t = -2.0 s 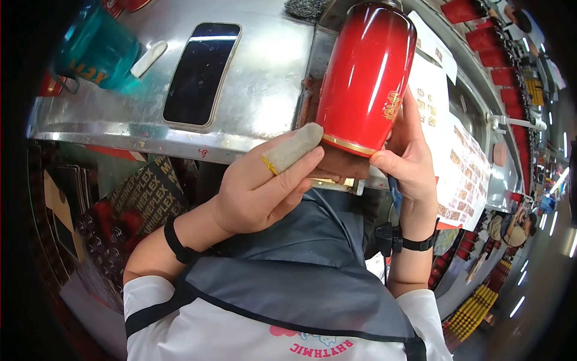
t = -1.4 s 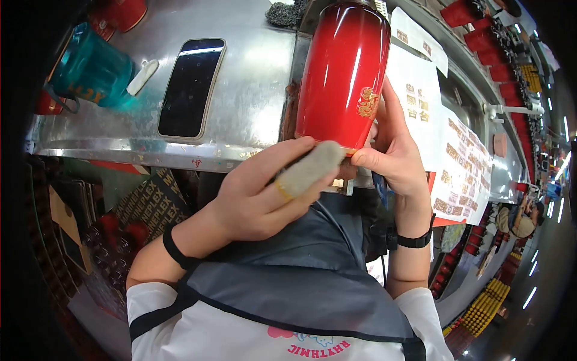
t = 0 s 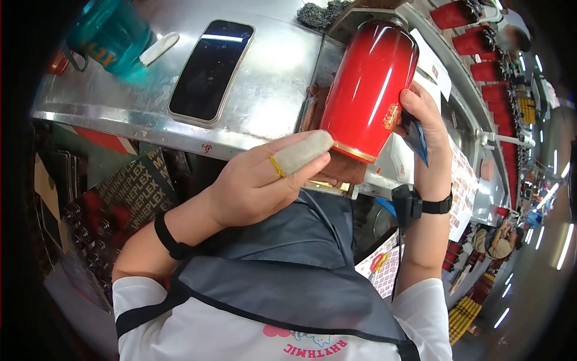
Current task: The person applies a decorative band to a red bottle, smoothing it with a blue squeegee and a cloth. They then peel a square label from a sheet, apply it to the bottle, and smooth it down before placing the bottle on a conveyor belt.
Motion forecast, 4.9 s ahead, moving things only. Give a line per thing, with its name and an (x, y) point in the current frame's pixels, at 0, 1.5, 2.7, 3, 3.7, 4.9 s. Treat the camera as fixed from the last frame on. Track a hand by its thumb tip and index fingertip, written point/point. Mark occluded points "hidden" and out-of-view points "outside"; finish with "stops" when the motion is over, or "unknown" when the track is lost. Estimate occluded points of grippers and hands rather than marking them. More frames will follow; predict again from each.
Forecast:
red bottle with gold decoration: (370, 90) (377, 91) (385, 95) stops
blue squeegee: (416, 137) (394, 147) (408, 122) (420, 120) (409, 122) (388, 135)
left hand: (290, 172)/(323, 153) (334, 175)/(366, 173) (319, 167)/(358, 167) (310, 166)/(341, 167) (324, 163)/(353, 167) (321, 159)/(355, 163)
right hand: (396, 87)/(382, 83) (378, 92)/(378, 71) (406, 69)/(375, 59) (414, 71)/(384, 78) (406, 80)/(373, 78) (377, 82)/(386, 78)

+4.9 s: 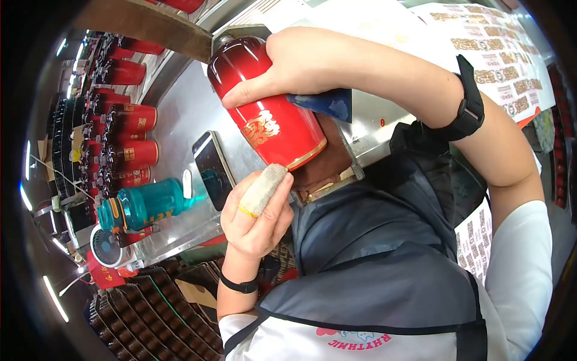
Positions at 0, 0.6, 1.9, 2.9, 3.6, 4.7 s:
red bottle with gold decoration: (268, 104) (269, 101) (268, 103) (276, 98) (264, 76) (264, 102)
blue squeegee: (326, 104) (329, 96) (331, 74) (335, 66) (366, 61) outside
left hand: (273, 191)/(289, 176) (280, 194)/(290, 178) (278, 195)/(290, 181) (286, 197)/(301, 181) (339, 159)/(358, 131) (318, 173)/(223, 114)
right hand: (240, 114)/(277, 68) (240, 109)/(285, 76) (260, 83)/(269, 84) (263, 67)/(270, 77) (263, 51)/(289, 42) outside

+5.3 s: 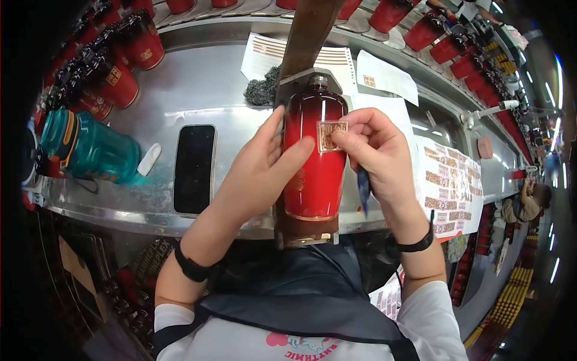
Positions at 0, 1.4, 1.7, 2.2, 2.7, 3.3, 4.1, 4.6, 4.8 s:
blue squeegee: (363, 188) (350, 193) (348, 197) (371, 180) (360, 193) (346, 185) stops
left hand: (316, 153)/(285, 119) (313, 124)/(310, 105) (316, 130)/(313, 109) (306, 121)/(314, 107) (324, 135)/(314, 110) stops
right hand: (338, 134)/(341, 124) (332, 135)/(341, 112) (329, 139)/(342, 112) (386, 125)/(344, 130) (355, 192)/(362, 166) (342, 184)/(349, 163) unknown

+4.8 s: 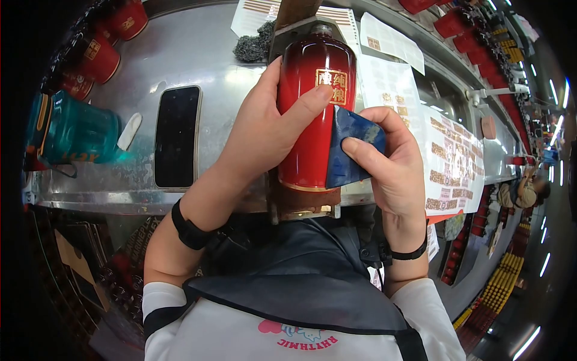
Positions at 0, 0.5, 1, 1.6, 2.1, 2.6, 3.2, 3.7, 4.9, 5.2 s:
red bottle with gold decoration: (315, 113) (315, 113) (315, 111) (317, 109) (320, 109) (316, 105) (317, 119) (108, 327) hidden hidden
blue squeegee: (353, 147) (354, 147) (364, 137) (372, 130) (370, 46) (387, 19) (404, 17) hidden (449, 9) outside
left hand: (328, 90)/(315, 64) (327, 88)/(316, 63) (329, 87)/(311, 59) (327, 90)/(314, 59) (326, 95)/(311, 62) (265, 28)/(296, 49) (336, 35)/(347, 46) (70, 317)/(59, 290) (196, 315)/(192, 309) (160, 286)/(157, 284)
right hand: (347, 143)/(355, 118) (346, 145)/(355, 119) (344, 79)/(347, 65) (355, 74)/(347, 62) (361, 59)/(360, 45) (349, 63)/(344, 45) (368, 91)/(355, 71) (512, 137)/(518, 107) outside outside

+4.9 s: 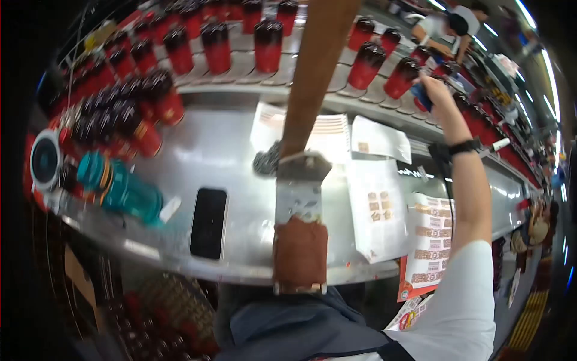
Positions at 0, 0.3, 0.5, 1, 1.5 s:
blue squeegee: (421, 96) (402, 84) (390, 76) (413, 209) (362, 231)
plain red bottle: (402, 78) (373, 68) (376, 73) (362, 249) (305, 231)
left hand: (200, 360)/(198, 355) (179, 325)/(176, 324) (165, 302)/(167, 295) (378, 276)/(346, 189) (312, 225)/(299, 192)
right hand: (418, 72)/(414, 83) (374, 44)/(385, 43) (380, 55)/(390, 53) (365, 175)/(384, 181) (325, 210)/(322, 199)

